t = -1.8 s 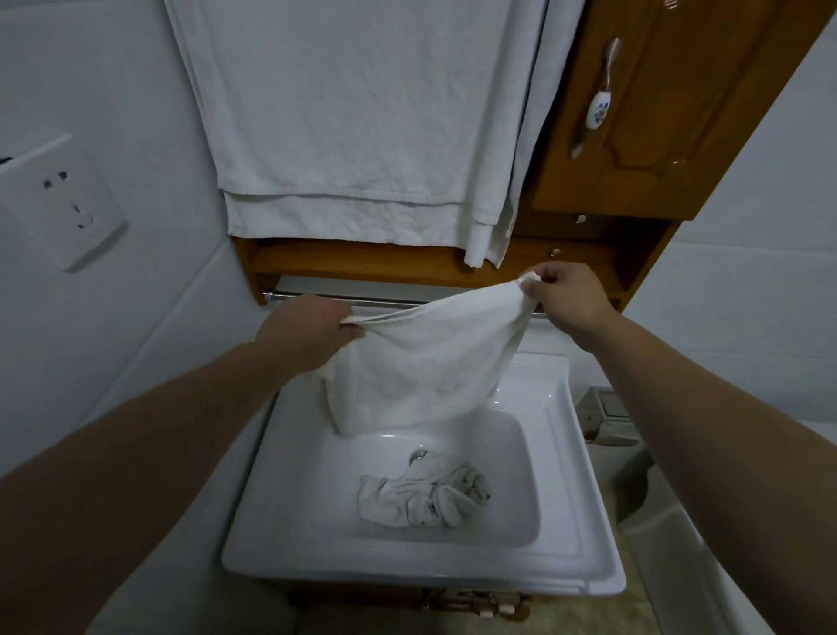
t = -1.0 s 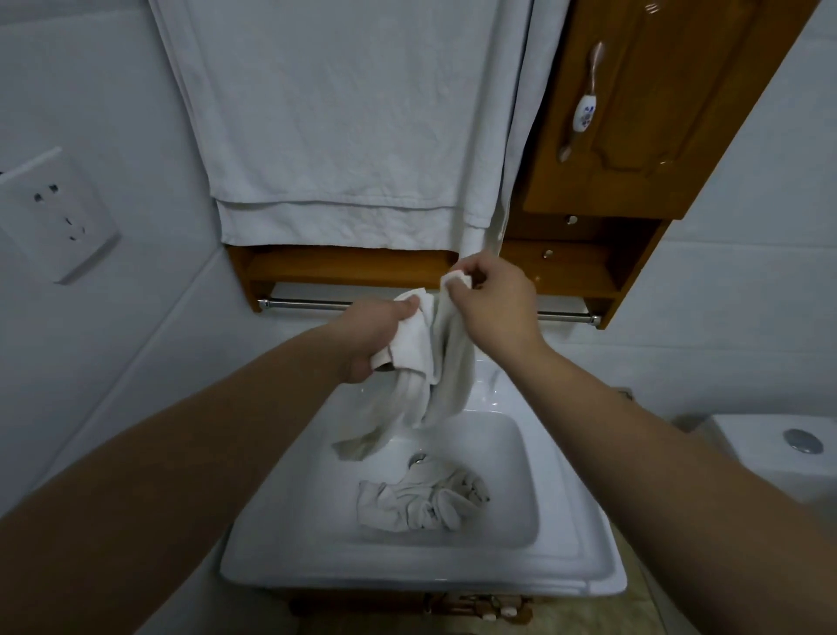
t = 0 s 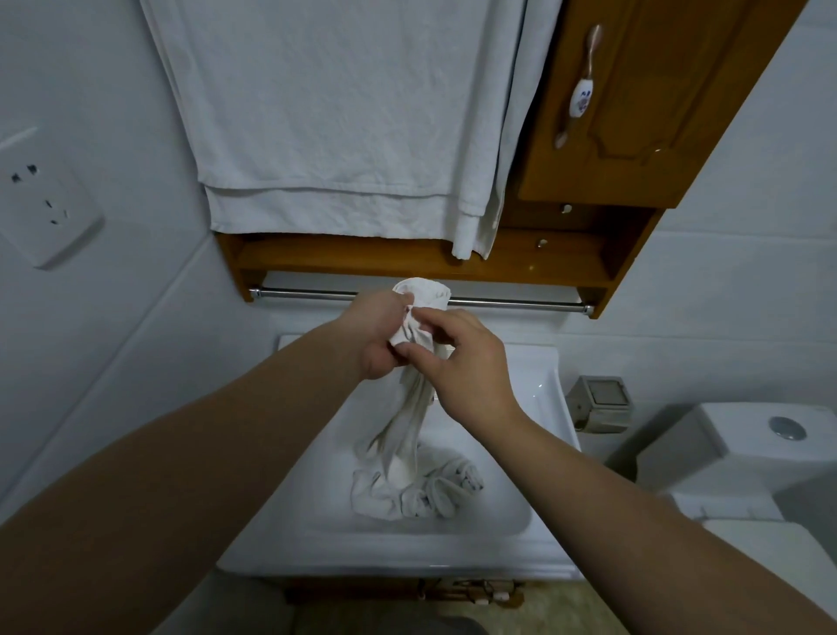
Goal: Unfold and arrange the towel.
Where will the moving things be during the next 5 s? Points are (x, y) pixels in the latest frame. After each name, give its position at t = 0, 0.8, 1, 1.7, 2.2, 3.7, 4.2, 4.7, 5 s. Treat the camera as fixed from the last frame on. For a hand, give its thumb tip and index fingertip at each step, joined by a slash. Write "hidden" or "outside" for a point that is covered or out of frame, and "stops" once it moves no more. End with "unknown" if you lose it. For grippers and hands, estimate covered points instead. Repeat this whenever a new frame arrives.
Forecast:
white hand towel: (409, 390) (425, 381) (425, 384) (422, 388) (423, 416) (450, 402) (424, 401) (447, 408) (453, 399)
left hand: (410, 302)/(421, 308) (409, 301)/(420, 300) (419, 305)/(432, 297) (417, 314)/(423, 308) (412, 332)/(426, 327) (407, 390)/(406, 381) (375, 355)/(367, 355) (384, 361)/(390, 359) (403, 372)/(398, 365)
right hand: (400, 343)/(413, 308) (446, 298)/(444, 282) (442, 295)/(442, 275) (429, 316)/(428, 299) (420, 343)/(423, 314) (468, 323)/(451, 307) (484, 355)/(464, 339) (478, 332)/(466, 332) (466, 321)/(453, 322)

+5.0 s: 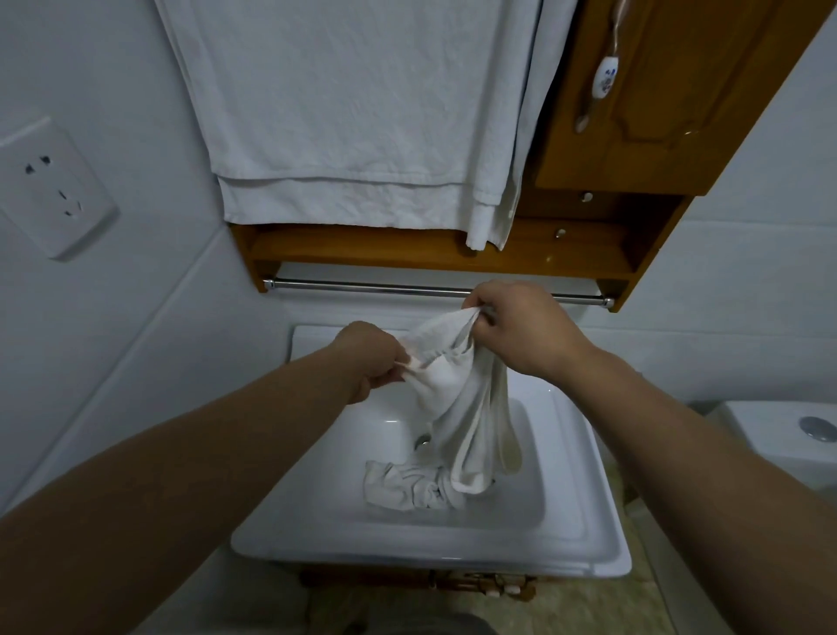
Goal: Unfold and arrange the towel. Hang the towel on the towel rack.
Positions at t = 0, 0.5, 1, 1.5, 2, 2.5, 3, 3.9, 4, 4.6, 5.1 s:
white hand towel: (464, 393) (467, 390) (456, 366) (421, 344) (443, 383) (507, 380) (535, 332) (521, 337) (519, 337) (520, 346) (512, 340)
left hand: (413, 365)/(408, 357) (403, 355)/(401, 358) (397, 294)/(391, 299) (382, 293)/(374, 300) (418, 320)/(414, 326) (491, 311)/(495, 315) (518, 275)/(515, 279) (511, 282)/(485, 299) (507, 283)/(483, 299) (489, 280)/(477, 299) (490, 280)/(477, 299)
right hand: (478, 313)/(464, 314) (506, 314)/(490, 314) (500, 282)/(494, 274) (493, 275)/(484, 269) (517, 322)/(506, 318) (586, 318)/(580, 309) (604, 291)/(604, 289) (559, 293)/(572, 298) (560, 291)/(568, 293) (521, 280)/(539, 302) (524, 295)/(538, 295)

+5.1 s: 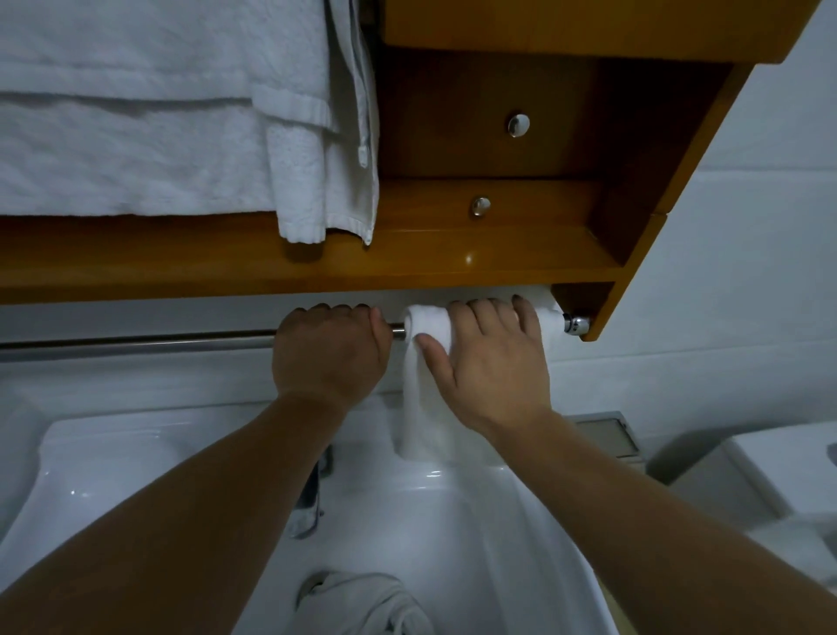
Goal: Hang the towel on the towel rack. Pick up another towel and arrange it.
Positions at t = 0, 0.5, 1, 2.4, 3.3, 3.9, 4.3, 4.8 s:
white hand towel: (362, 608) (362, 608) (362, 608) (362, 608) (362, 608) outside (360, 630) (390, 509)
left hand: (366, 305)/(350, 343) (382, 315)/(350, 340) (377, 316)/(348, 342) (378, 309)/(351, 338) (258, 622)/(257, 580) outside outside/(255, 606) (117, 526)/(110, 581)
right hand: (430, 327)/(460, 322) (423, 283)/(453, 319) (407, 323)/(449, 323) (421, 309)/(452, 319) (382, 538)/(383, 525) (400, 632)/(402, 624) (362, 603)/(345, 609) (41, 484)/(129, 497)

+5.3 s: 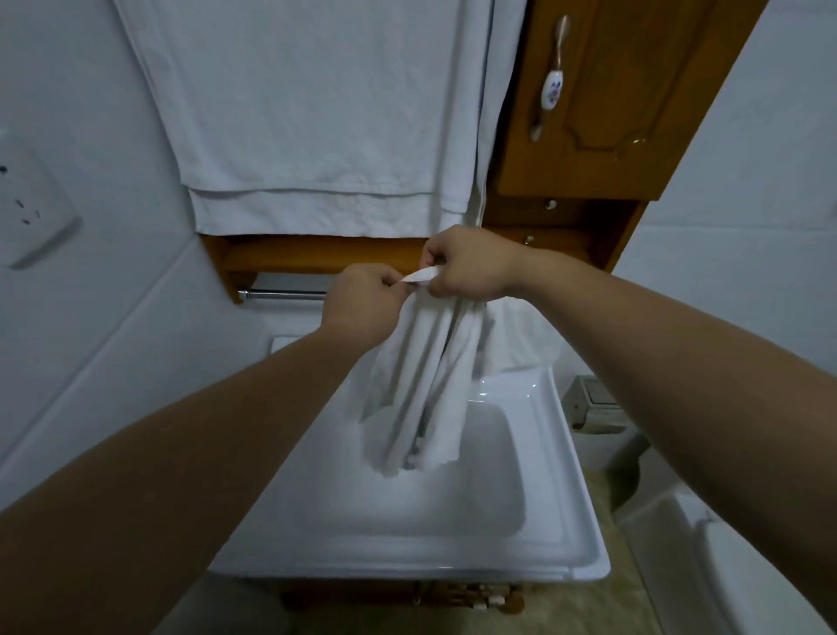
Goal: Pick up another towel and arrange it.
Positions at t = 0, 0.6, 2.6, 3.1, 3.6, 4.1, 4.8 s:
white hand towel: (426, 373) (405, 341) (396, 382) (394, 382) (393, 362) (400, 345) (394, 333)
left hand: (409, 277)/(408, 296) (387, 239)/(384, 253) (298, 300)/(308, 304) (352, 288)/(365, 294) (354, 285)/(352, 292) (324, 271)/(326, 275) (296, 276)/(287, 286)
right hand: (425, 286)/(431, 282) (399, 238)/(411, 251) (460, 279)/(464, 290) (365, 295)/(375, 291) (401, 264)/(400, 273) (404, 251)/(407, 255) (430, 235)/(435, 235)

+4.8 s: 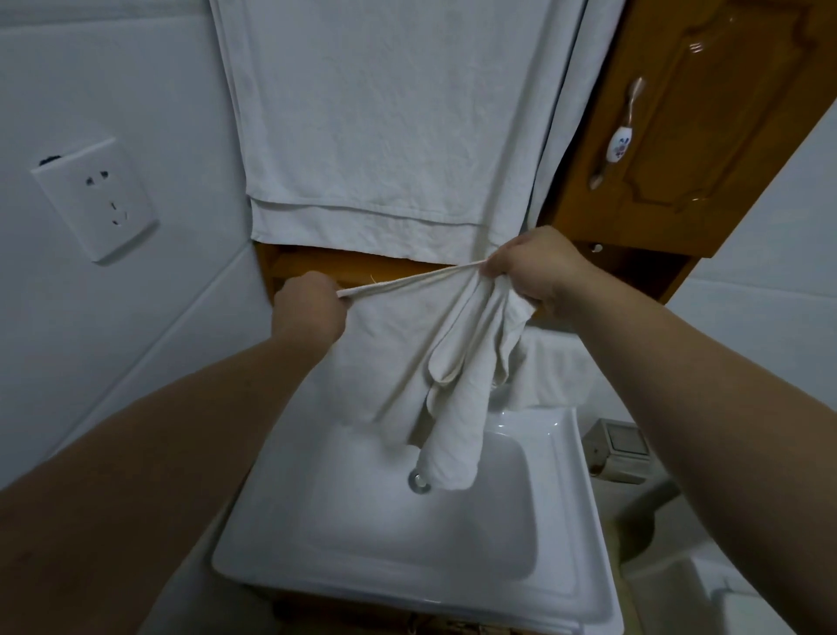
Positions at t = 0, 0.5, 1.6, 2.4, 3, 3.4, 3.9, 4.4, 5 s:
white hand towel: (432, 360) (438, 409) (428, 399) (433, 405) (424, 375) (451, 397) (432, 407) (469, 374) (433, 393)
left hand: (346, 294)/(335, 302) (371, 345)/(356, 353) (424, 310)/(426, 317) (412, 302)/(401, 304) (403, 309)/(399, 319) (427, 335)/(416, 337) (429, 345)/(429, 350) (397, 284)/(399, 296) (425, 299)/(426, 294)
right hand: (484, 272)/(487, 272) (513, 300)/(505, 302) (442, 323)/(424, 290) (421, 307)/(423, 299) (463, 276)/(453, 282) (422, 326)/(427, 321) (426, 325)/(428, 318) (454, 287)/(458, 301) (456, 309)/(446, 306)

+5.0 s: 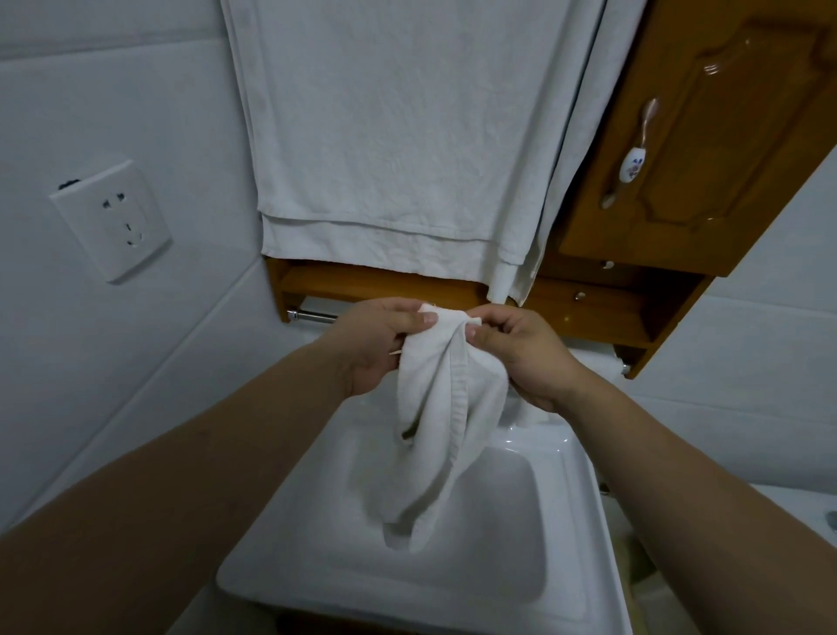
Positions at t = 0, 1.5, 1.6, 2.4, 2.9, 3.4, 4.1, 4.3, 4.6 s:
white hand towel: (442, 416) (451, 440) (454, 437) (438, 422) (466, 407) (466, 420) (434, 412) (433, 417) (472, 417)
left hand: (435, 321)/(435, 314) (440, 328)/(445, 312) (441, 330)/(444, 308) (443, 331)/(442, 333) (457, 333)/(452, 324) (473, 365)/(465, 345) (454, 299)/(464, 295) (468, 307)/(473, 301) (459, 330)/(469, 318)
right hand: (466, 330)/(456, 327) (446, 323)/(451, 324) (450, 326)/(455, 327) (465, 296)/(460, 300) (479, 279)/(473, 278) (479, 290)/(476, 286) (465, 323)/(468, 316) (462, 326)/(470, 320) (478, 315)/(473, 310)

